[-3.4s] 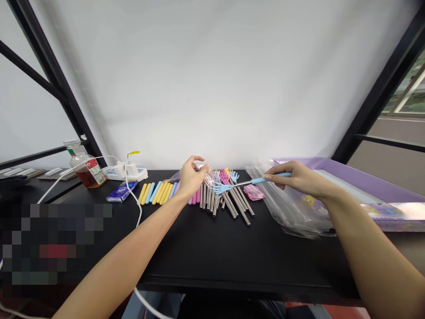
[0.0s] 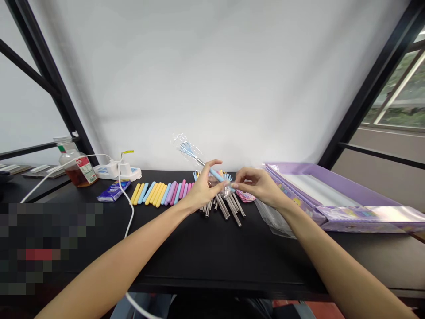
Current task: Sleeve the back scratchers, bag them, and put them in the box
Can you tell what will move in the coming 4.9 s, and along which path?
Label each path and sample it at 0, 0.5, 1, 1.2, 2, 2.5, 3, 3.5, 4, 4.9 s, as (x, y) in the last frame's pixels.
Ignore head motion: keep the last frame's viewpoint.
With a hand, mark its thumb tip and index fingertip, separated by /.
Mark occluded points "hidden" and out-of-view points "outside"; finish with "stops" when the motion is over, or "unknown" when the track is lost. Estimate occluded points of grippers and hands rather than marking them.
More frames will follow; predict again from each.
blue back scratcher: (205, 165) (218, 173) (237, 197) (241, 203) (238, 235) (241, 239) (240, 237) (242, 240) (242, 241) (238, 238)
clear plastic bag: (202, 163) (214, 167) (234, 193) (237, 204) (239, 244) (241, 246) (240, 245) (242, 247) (242, 247) (238, 243)
small pink label card: (246, 196) (246, 196) (246, 196) (246, 196) (246, 196) (244, 191) (239, 181) (229, 178) (229, 182) (225, 186)
left hand: (232, 181)/(225, 165) (235, 198)/(236, 186) (233, 223)/(253, 217) (235, 193)/(237, 177) (219, 189)/(222, 181) (213, 179)/(220, 179) (218, 187)/(221, 180) (223, 189)/(227, 175) (224, 189)/(229, 174) (224, 187)/(225, 177)
right hand: (232, 186)/(238, 186) (235, 178)/(234, 178) (238, 170)/(244, 175) (236, 176)/(242, 181) (244, 189)/(247, 186) (246, 196)/(244, 187) (238, 180)/(241, 181) (237, 178)/(229, 178) (237, 180)/(231, 177) (228, 202)/(243, 195)

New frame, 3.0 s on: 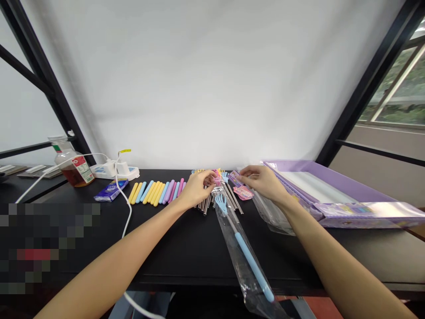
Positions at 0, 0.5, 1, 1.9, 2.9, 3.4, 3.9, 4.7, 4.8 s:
blue back scratcher: (238, 235) (240, 238) (240, 238) (236, 235) (227, 199) (289, 151) (300, 192) hidden hidden
clear plastic bag: (238, 243) (240, 244) (240, 244) (237, 241) (227, 201) (288, 147) (300, 190) hidden hidden
small pink label card: (236, 178) (226, 175) (227, 180) (222, 184) (203, 156) (292, 107) hidden hidden hidden
left hand: (216, 185)/(220, 178) (221, 187)/(225, 173) (222, 187)/(227, 172) (222, 185)/(223, 175) (210, 166)/(196, 148) (260, 166)/(255, 149) (297, 186)/(296, 182) (231, 181)/(232, 179) (215, 179)/(217, 177)
right hand: (236, 178)/(239, 179) (235, 176)/(227, 176) (235, 178)/(229, 175) (226, 200)/(241, 193) (225, 204)/(237, 206) (286, 151)/(284, 156) (298, 190)/(297, 187) (238, 166)/(236, 165) (227, 171)/(225, 170)

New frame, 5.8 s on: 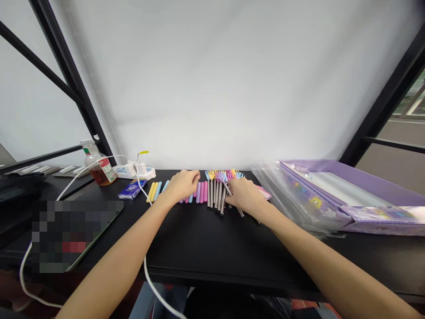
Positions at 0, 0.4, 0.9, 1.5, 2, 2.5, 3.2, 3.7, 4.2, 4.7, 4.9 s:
telescopic metal rod with purple claw: (230, 192) (236, 179) (235, 180) (254, 162) (265, 166) (262, 167) (260, 170) (251, 176) (249, 165) (244, 174) (242, 174)
purple handle sleeve: (199, 192) (198, 191) (197, 189) (217, 176) (216, 182) (215, 180) (215, 184) (217, 183) (212, 173) (205, 178) (204, 178)
left hand: (196, 177)/(198, 182) (197, 195)/(196, 193) (199, 199)/(200, 186) (217, 180)/(214, 159) (222, 184)/(224, 179) (220, 182)/(220, 180) (220, 186)/(220, 182) (223, 186)/(224, 182) (212, 166)/(210, 174) (200, 160)/(214, 166) (198, 158)/(213, 169)
right hand: (234, 197)/(233, 194) (237, 183)/(244, 179) (236, 182)/(243, 177) (246, 164)/(249, 165) (264, 144)/(258, 166) (257, 149)/(254, 166) (251, 156)/(251, 175) (237, 165)/(246, 188) (253, 154)/(255, 166) (253, 170)/(255, 181) (249, 171)/(252, 182)

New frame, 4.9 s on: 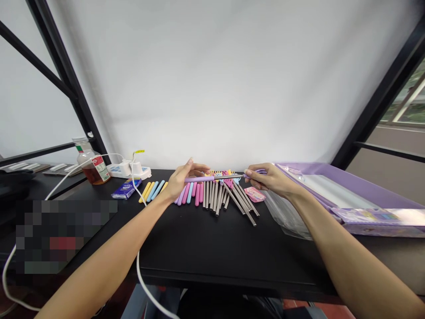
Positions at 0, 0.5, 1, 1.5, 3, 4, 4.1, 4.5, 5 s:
telescopic metal rod with purple claw: (238, 175) (244, 174) (233, 180) (229, 183) (240, 181) (254, 160) (259, 156) (269, 156) (275, 158)
purple handle sleeve: (200, 179) (205, 180) (198, 187) (197, 189) (220, 182) (173, 183) (172, 178) (171, 170) (179, 170)
left hand: (194, 159)/(209, 170) (192, 155)/(215, 163) (179, 154)/(205, 159) (183, 154)/(208, 166) (229, 184)/(226, 183) (213, 175)/(213, 174) (211, 171)/(212, 169) (208, 167)/(208, 166) (205, 167)/(206, 168)
right hand: (245, 172)/(247, 183) (250, 171)/(254, 182) (239, 176)/(246, 187) (233, 178)/(241, 189) (243, 182)/(244, 184) (287, 141)/(285, 148) (307, 134)/(299, 145) (327, 133)/(316, 146) (342, 132)/(314, 154)

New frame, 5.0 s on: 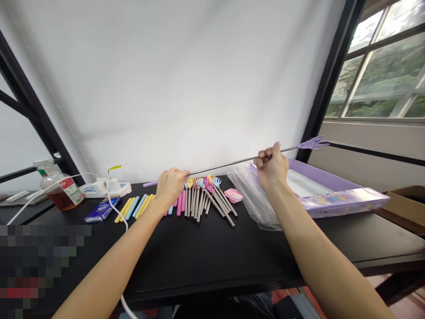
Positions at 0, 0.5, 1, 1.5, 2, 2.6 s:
telescopic metal rod with purple claw: (244, 160) (257, 157) (264, 163) (212, 160) (217, 169) (212, 174)
purple handle sleeve: (158, 182) (154, 182) (160, 184) (162, 177) (165, 182) (180, 181)
left hand: (185, 175)/(186, 176) (186, 175)/(187, 173) (182, 181)/(180, 177) (178, 176)/(176, 173) (182, 180)/(181, 176) (195, 181)/(192, 181)
right hand: (289, 134)/(274, 154) (269, 138)/(262, 153) (313, 151)/(309, 151) (253, 147)/(257, 152) (250, 154)/(251, 162) (221, 167)/(227, 173)

